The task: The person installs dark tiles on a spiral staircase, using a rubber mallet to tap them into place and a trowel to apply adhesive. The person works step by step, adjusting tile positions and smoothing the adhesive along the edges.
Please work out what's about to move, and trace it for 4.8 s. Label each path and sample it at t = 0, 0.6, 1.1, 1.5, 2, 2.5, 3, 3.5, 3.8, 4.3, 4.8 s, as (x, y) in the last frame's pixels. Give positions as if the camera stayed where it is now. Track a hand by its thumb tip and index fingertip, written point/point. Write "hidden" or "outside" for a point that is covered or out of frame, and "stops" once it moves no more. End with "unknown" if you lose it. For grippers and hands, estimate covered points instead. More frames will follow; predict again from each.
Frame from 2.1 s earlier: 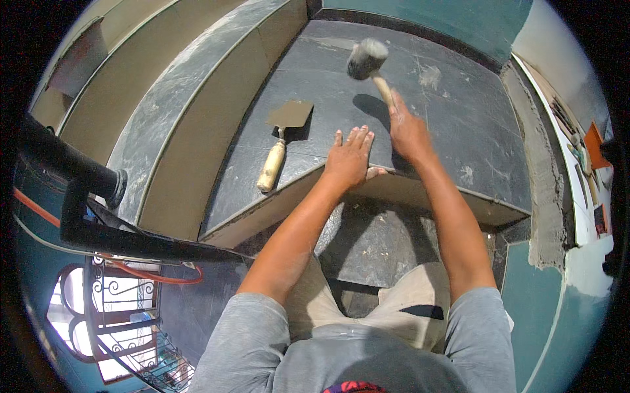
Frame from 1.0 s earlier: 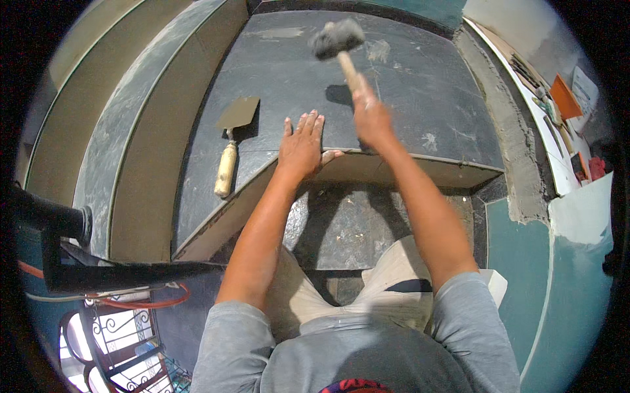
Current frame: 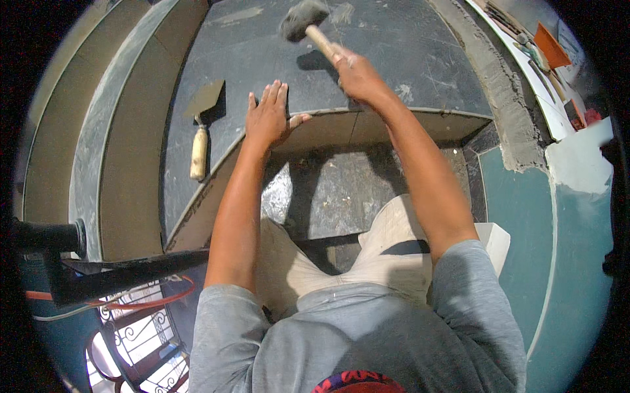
rubber mallet with wooden handle: (310, 29) (320, 27) (319, 35) (326, 47) (331, 42) (314, 27) (334, 14) (454, 129) (437, 134) (418, 129) (387, 123)
left hand: (307, 118)/(281, 85) (309, 118)/(282, 85) (308, 117)/(283, 82) (309, 115)/(282, 82) (308, 117)/(282, 84) (308, 117)/(282, 85) (307, 104)/(282, 83) (329, 44)/(312, 32) (327, 40)/(310, 28) (315, 80)/(293, 67) (202, 142)/(190, 144)
right hand: (333, 59)/(330, 49) (341, 58)/(338, 44) (351, 70)/(352, 48) (358, 85)/(358, 66) (362, 82)/(362, 60) (341, 65)/(342, 47) (361, 49)/(363, 36) (448, 178)/(438, 164) (437, 185)/(423, 174) (420, 180)/(413, 169) (395, 179)/(390, 165)

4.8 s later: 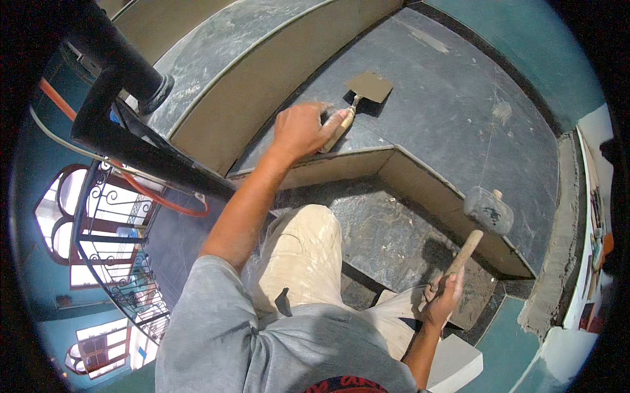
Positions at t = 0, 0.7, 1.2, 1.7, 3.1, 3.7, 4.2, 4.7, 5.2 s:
rubber mallet with wooden handle: (480, 229) (459, 227) (454, 231) (456, 231) (485, 157) (366, 60) (361, 66) (415, 85) (431, 109)
trowel with wooden handle: (354, 105) (324, 29) (243, 12) (246, 19) stops
left hand: (345, 120)/(327, 108) (320, 50)/(299, 49) (242, 25)/(216, 29) (326, 133)/(320, 107) (333, 159)/(310, 123) (331, 156)/(312, 119) (327, 154)/(311, 119) unknown
right hand: (456, 274)/(456, 259) (434, 275)/(437, 258) (429, 281)/(436, 262) (432, 282)/(438, 262) (443, 196)/(437, 192) (324, 66)/(327, 76) (317, 72)/(319, 73) (355, 91)/(353, 90) (375, 104)/(374, 112)

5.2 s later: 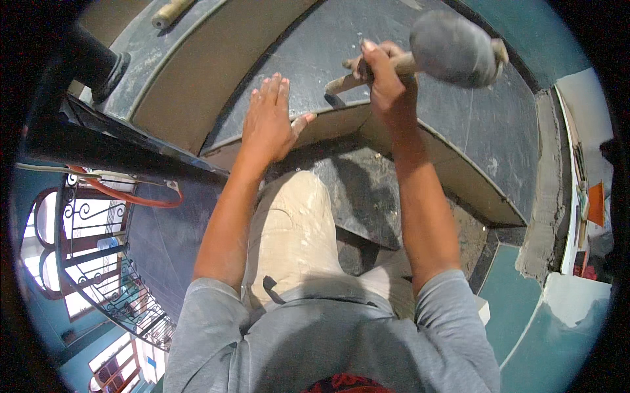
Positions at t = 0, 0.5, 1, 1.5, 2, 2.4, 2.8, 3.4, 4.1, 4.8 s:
rubber mallet with wooden handle: (423, 59) (488, 175) (468, 199) (462, 230) (508, 176) (498, 174) (502, 177) (507, 182) (499, 191) (445, 105)
left hand: (309, 115)/(283, 80) (317, 85)/(293, 59) (364, 83)/(353, 56) (385, 132)/(368, 105) (432, 158)/(417, 126) (443, 137)/(432, 111) (464, 96)/(457, 76) (375, 33)/(357, 17) (363, 32)/(338, 16) (357, 30)/(333, 15)
right hand: (362, 55)/(360, 64) (456, 140)/(445, 154) (448, 209)/(443, 218) (457, 244)/(443, 247) (509, 179)/(498, 183) (500, 175)/(491, 180) (507, 181)/(496, 190) (513, 182)/(500, 196) (498, 200)/(495, 200) (435, 102)/(438, 114)

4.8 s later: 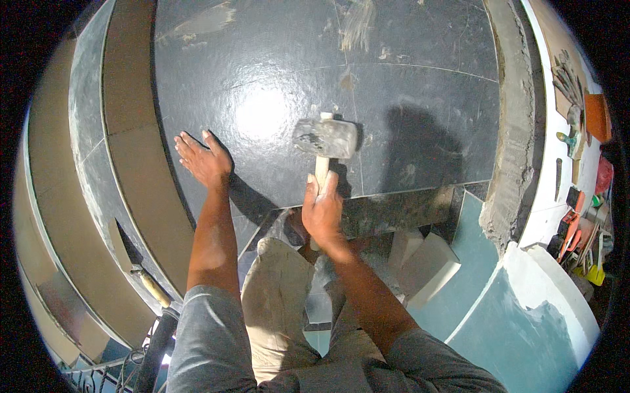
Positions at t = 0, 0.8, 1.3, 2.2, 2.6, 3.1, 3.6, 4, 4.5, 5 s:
rubber mallet with wooden handle: (323, 155) (467, 151) (440, 133) (431, 132) (455, 169) (491, 167) (487, 162) (470, 210) (476, 196) (489, 143)
left hand: (206, 133)/(180, 134) (396, 126)/(395, 95) (406, 120)/(400, 92) (400, 118)/(396, 90) (410, 104)/(402, 73) (465, 127)/(472, 103) (465, 124)/(474, 101) (463, 123)/(470, 98) (460, 122)/(467, 98) unknown
right hand: (307, 178)/(320, 174) (458, 163)/(446, 168) (435, 150)/(433, 152) (421, 146)/(425, 149) (447, 181)/(437, 184) (479, 175)/(475, 171) (477, 173)/(472, 170) (468, 214)/(459, 211) (467, 205)/(463, 198) (481, 157)/(485, 151)

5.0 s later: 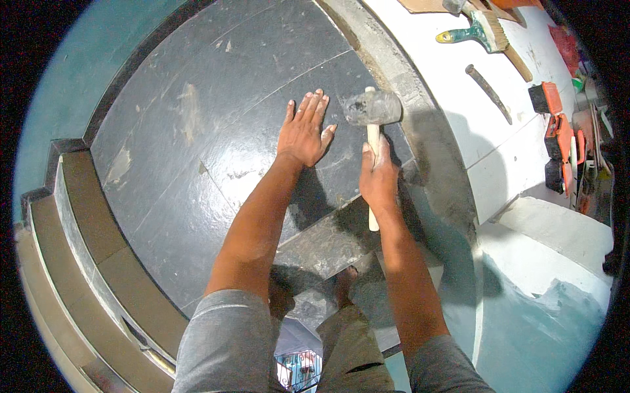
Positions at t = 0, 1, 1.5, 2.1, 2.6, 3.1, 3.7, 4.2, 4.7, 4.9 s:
rubber mallet with wooden handle: (373, 123) (371, 109) (375, 120) (415, 292) (422, 294) (426, 296) (426, 292) (428, 301) (395, 330) (395, 330)
right hand: (369, 146)/(379, 134) (358, 133)/(374, 118) (362, 139)/(372, 128) (400, 310)/(407, 304) (415, 305)/(429, 298) (419, 306)/(434, 299) (418, 299)/(434, 291) (417, 299)/(436, 287) (276, 197)/(274, 177) (276, 195)/(278, 175)

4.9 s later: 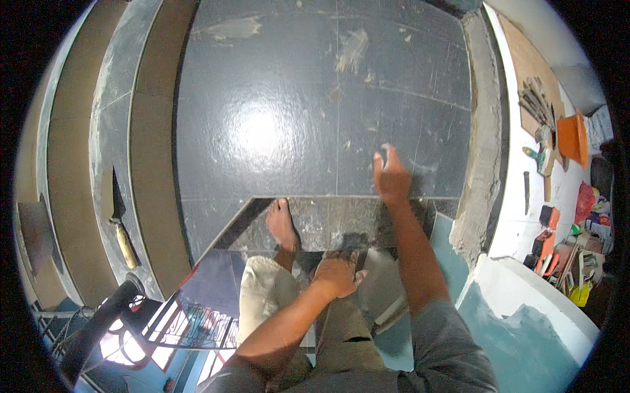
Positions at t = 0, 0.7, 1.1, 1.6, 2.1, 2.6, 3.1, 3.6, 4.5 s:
small gray chip: (383, 155) (380, 61) (300, 62) (308, 117) (310, 164) hidden hidden hidden hidden
left hand: (365, 274)/(353, 253) (363, 262)/(356, 238) (359, 257)/(349, 238) (360, 268)/(354, 246) (351, 286)/(345, 270) (357, 286)/(346, 267) stops
right hand: (375, 157)/(385, 145) (370, 65)/(381, 56) (300, 60)/(309, 52) (305, 120)/(316, 108) (307, 170)/(315, 159) (400, 220)/(397, 213) (407, 202)/(404, 199) (407, 194)/(402, 194) (406, 194)/(403, 195)

